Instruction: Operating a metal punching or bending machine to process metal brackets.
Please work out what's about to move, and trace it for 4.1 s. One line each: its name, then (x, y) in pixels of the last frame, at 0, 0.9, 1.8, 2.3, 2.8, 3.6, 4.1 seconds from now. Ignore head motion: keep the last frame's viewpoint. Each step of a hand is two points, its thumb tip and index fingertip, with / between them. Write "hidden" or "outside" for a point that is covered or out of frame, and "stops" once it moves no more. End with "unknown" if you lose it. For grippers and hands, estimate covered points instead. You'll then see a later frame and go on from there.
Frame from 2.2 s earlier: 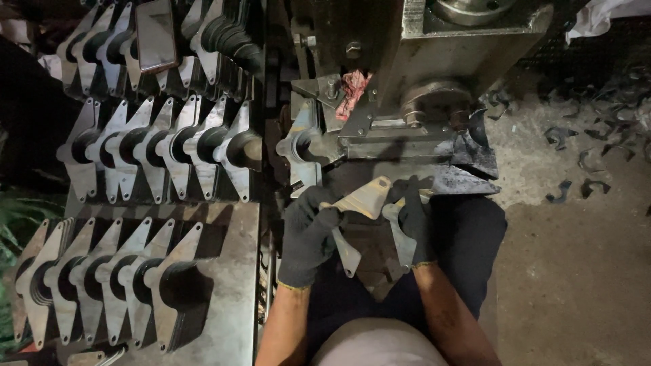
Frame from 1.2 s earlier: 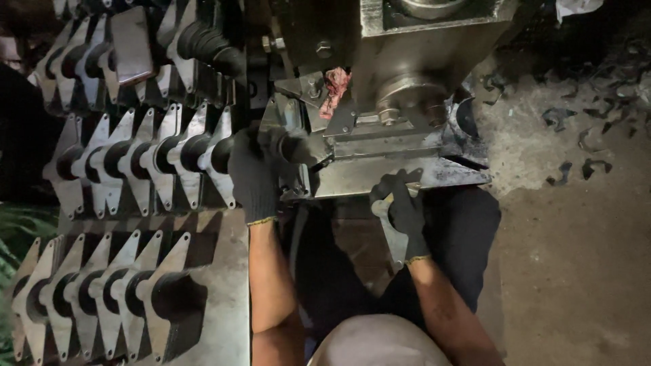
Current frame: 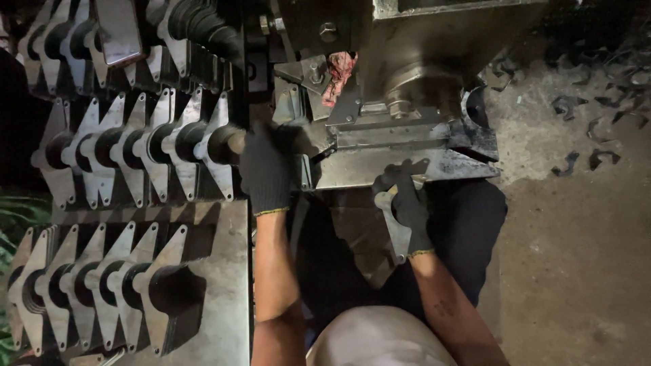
flat gray metal bracket: (388, 205) (386, 201) (377, 208) (384, 237) (411, 136) (408, 123) (406, 127)
left hand: (283, 143)/(264, 132) (272, 131)/(263, 125) (373, 202)/(378, 196) (367, 229)/(377, 219) (371, 234)/(377, 230) (361, 238)/(368, 228) (365, 231)/(368, 223)
right hand: (399, 167)/(390, 179) (398, 174)/(391, 180) (380, 194)/(385, 164) (384, 273)/(370, 255) (381, 169)/(383, 162) (377, 159)/(379, 149) (381, 160)/(381, 151)

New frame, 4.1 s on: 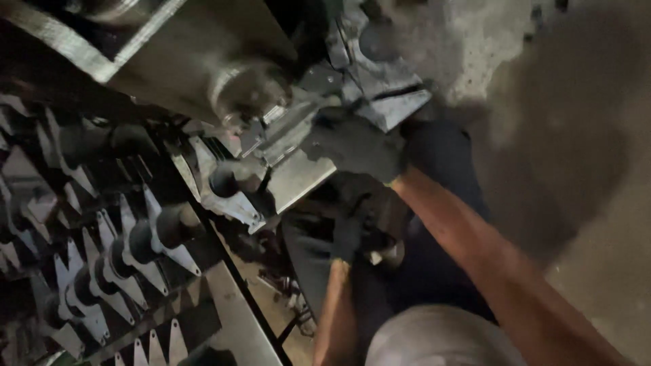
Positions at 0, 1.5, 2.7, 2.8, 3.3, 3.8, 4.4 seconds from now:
flat metal bracket with brownish tint: (209, 190) (209, 190) (222, 183) (232, 178) (287, 153) (283, 147) (277, 145)
left hand: (363, 206)/(365, 196) (299, 140)/(288, 131) (221, 174)/(219, 175) (218, 173)/(214, 176) (291, 159)/(296, 156) (305, 174)/(298, 161) (307, 178)/(286, 168)
right hand: (315, 151)/(309, 143) (341, 110)/(334, 93) (373, 76)/(373, 66) (408, 48)/(412, 34) (342, 175)/(324, 158) (325, 164)/(312, 138) (322, 144)/(297, 131)

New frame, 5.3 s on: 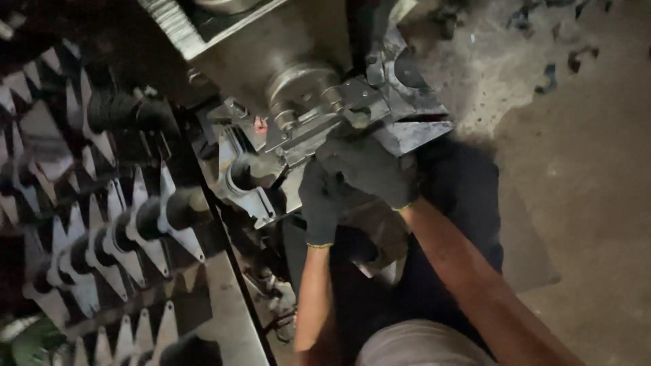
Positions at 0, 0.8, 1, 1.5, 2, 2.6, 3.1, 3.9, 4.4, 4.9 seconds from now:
flat metal bracket with brownish tint: (344, 122) (345, 116) (354, 118) (340, 106) (333, 125) (335, 111) (335, 111) hidden hidden hidden
flat gray metal bracket: (226, 184) (226, 184) (226, 184) (226, 184) (226, 184) (226, 184) (226, 184) (243, 173) (237, 168) (299, 173)
left hand: (332, 178)/(330, 166) (331, 175)/(327, 163) (341, 175)/(346, 156) (345, 134)/(333, 136) (323, 157)/(308, 146) (318, 150)/(313, 140) (318, 148)/(313, 141) (241, 170)/(234, 185) (231, 176)/(226, 188) (292, 172)/(290, 174)
right hand: (336, 163)/(326, 153) (331, 154)/(326, 141) (343, 146)/(357, 100) (358, 143)/(364, 110) (360, 138)/(357, 120) (361, 122)/(356, 108) (365, 119)/(359, 104) (395, 114)/(410, 94) (334, 160)/(337, 166) (337, 202)/(327, 180)

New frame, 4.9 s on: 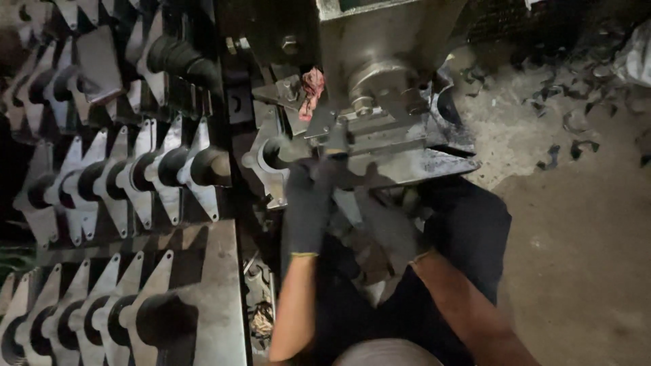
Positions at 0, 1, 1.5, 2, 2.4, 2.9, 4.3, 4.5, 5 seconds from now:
flat gray metal bracket: (331, 168) (336, 144) (349, 147) (337, 148) (392, 123) (389, 125) (378, 126) (385, 121) (381, 119)
left hand: (325, 164)/(320, 167) (348, 186)/(341, 170) (346, 183)/(327, 162) (336, 156)/(340, 150) (346, 182)/(352, 161) (350, 177)/(348, 162) (354, 160)/(344, 143) (348, 153)/(348, 149) (348, 151)/(348, 148)
right hand: (353, 207)/(351, 184) (359, 159)/(355, 163) (371, 170)/(355, 171) (373, 177)/(372, 160) (360, 167)/(357, 157) (358, 168)/(354, 155) (395, 152)/(396, 134) (403, 146)/(400, 131) (399, 143)/(397, 127)

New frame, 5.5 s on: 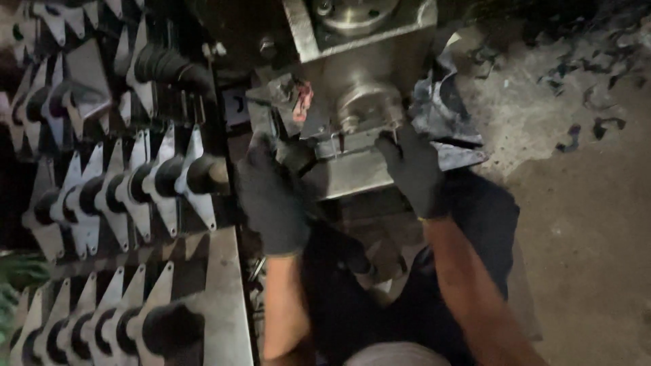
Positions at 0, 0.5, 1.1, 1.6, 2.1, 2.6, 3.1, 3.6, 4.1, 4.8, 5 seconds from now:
flat gray metal bracket: (260, 145) (261, 164) (330, 154) (324, 154) (340, 152) (321, 152) (380, 122) (382, 121) (390, 113) (366, 120) (366, 118)
left hand: (280, 164)/(270, 143) (260, 156)/(254, 159) (333, 171)/(330, 167) (330, 181)/(323, 166) (341, 182)/(319, 164) (316, 147)/(317, 140) (333, 175)/(336, 158) (338, 169)/(337, 160) (369, 151)/(388, 131) (342, 155)/(339, 143) (342, 155)/(337, 142)
right hand: (379, 140)/(393, 121) (437, 139)/(460, 115) (355, 169)/(353, 174) (353, 165)/(352, 170) (384, 151)/(367, 165) (368, 165)/(369, 142) (354, 162)/(351, 151) (354, 162)/(351, 143) (396, 144)/(403, 124) (392, 143)/(395, 125) (393, 139)/(394, 121)

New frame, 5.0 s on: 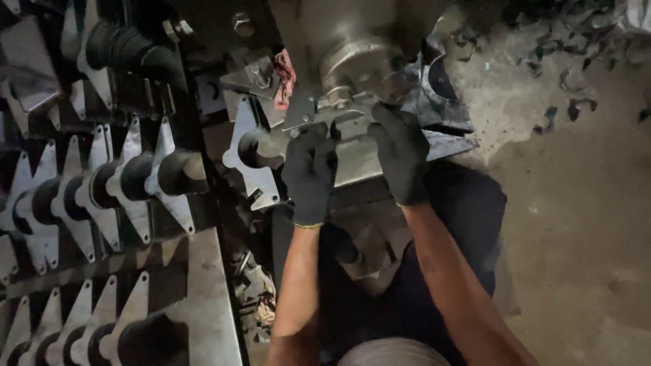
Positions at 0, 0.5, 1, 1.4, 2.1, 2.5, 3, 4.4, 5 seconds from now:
flat gray metal bracket: (351, 108) (352, 122) hidden hidden hidden hidden hidden hidden hidden
flat blue-gray metal bracket: (236, 158) (236, 158) (240, 153) (296, 149) (316, 137) (316, 139) (314, 132) (364, 121) (397, 109)
left hand: (325, 146)/(320, 133) (322, 144)/(317, 134) (233, 157)/(222, 167) (291, 146)/(283, 173) (316, 167)/(318, 158) (321, 168)/(321, 158) (318, 170)/(315, 162) (324, 170)/(324, 158) (342, 173)/(341, 155)
right hand: (377, 130)/(379, 111) (373, 131)/(380, 121) (402, 126)/(400, 115) (379, 162)/(382, 148) (347, 160)/(342, 166) (342, 155)/(339, 159) (344, 146)/(337, 148) (340, 164)/(334, 147) (370, 143)/(388, 104)

